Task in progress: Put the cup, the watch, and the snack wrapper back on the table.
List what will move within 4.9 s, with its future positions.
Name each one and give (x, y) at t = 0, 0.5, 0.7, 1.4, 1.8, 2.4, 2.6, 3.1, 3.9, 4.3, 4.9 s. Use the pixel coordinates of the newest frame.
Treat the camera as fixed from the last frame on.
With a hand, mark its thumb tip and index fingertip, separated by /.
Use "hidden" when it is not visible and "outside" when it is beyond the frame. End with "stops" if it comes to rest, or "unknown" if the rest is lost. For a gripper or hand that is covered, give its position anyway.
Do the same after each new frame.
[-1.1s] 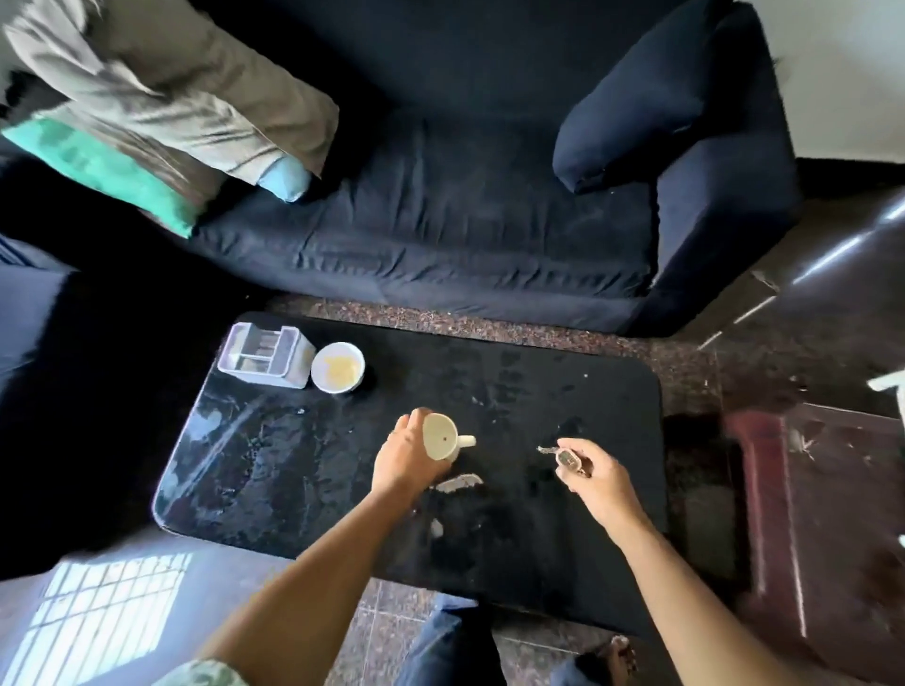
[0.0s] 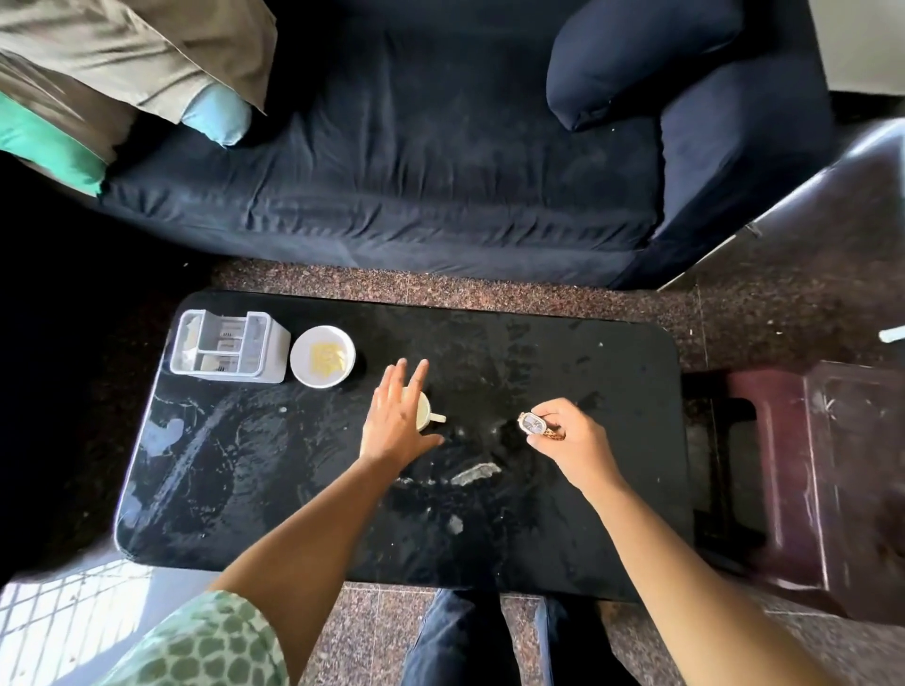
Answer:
gold wristwatch: (533, 423) (564, 385) (571, 377) stops
yellow Zoff soya chunks packet: hidden outside outside outside outside outside outside outside (886, 549) (827, 532) (695, 532)
green snack packet: hidden hidden hidden hidden hidden hidden hidden hidden outside outside (835, 535)
left hand: (440, 439)/(419, 364) (538, 388)/(547, 395) (548, 376)/(553, 380) (524, 371)/(532, 370) (516, 371)/(526, 372) (521, 369)/(514, 368) (509, 371)/(510, 372) (768, 478)/(779, 480) outside (895, 544)/(862, 526) (736, 540)/(718, 526)
right hand: (533, 443)/(531, 423) (578, 397)/(581, 388) (598, 386)/(590, 379) (628, 385)/(624, 378) (630, 384)/(627, 378) (614, 375)/(628, 377) (628, 375)/(639, 376) (896, 482)/(901, 476) outside outside (841, 551)/(852, 493)

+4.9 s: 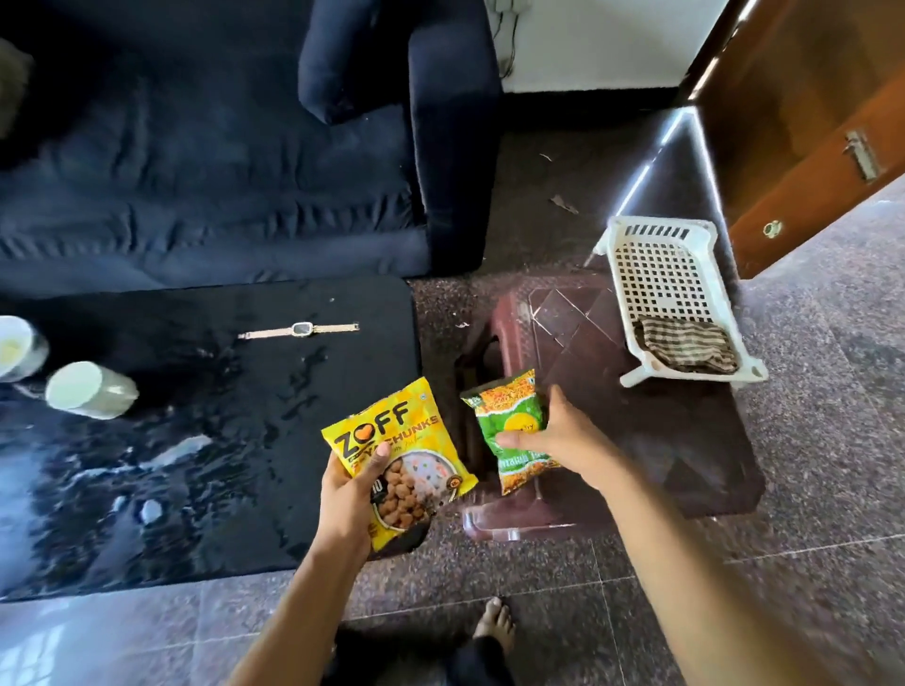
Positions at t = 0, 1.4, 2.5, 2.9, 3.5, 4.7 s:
yellow Zoff soya chunks packet: (399, 463) (39, 527) (295, 437) (317, 429) (305, 426) (307, 435)
green snack packet: (513, 429) (187, 445) (173, 436) stops
left hand: (389, 448)/(380, 439) (40, 517)/(39, 508) (277, 448)/(267, 423) (285, 441)/(269, 397) (282, 427)/(254, 372) (231, 456)/(210, 413)
right hand: (497, 437)/(538, 386) (173, 480)/(192, 406) (323, 422)/(333, 410) (350, 426)/(372, 404) (304, 441)/(332, 388) (277, 463)/(303, 408)

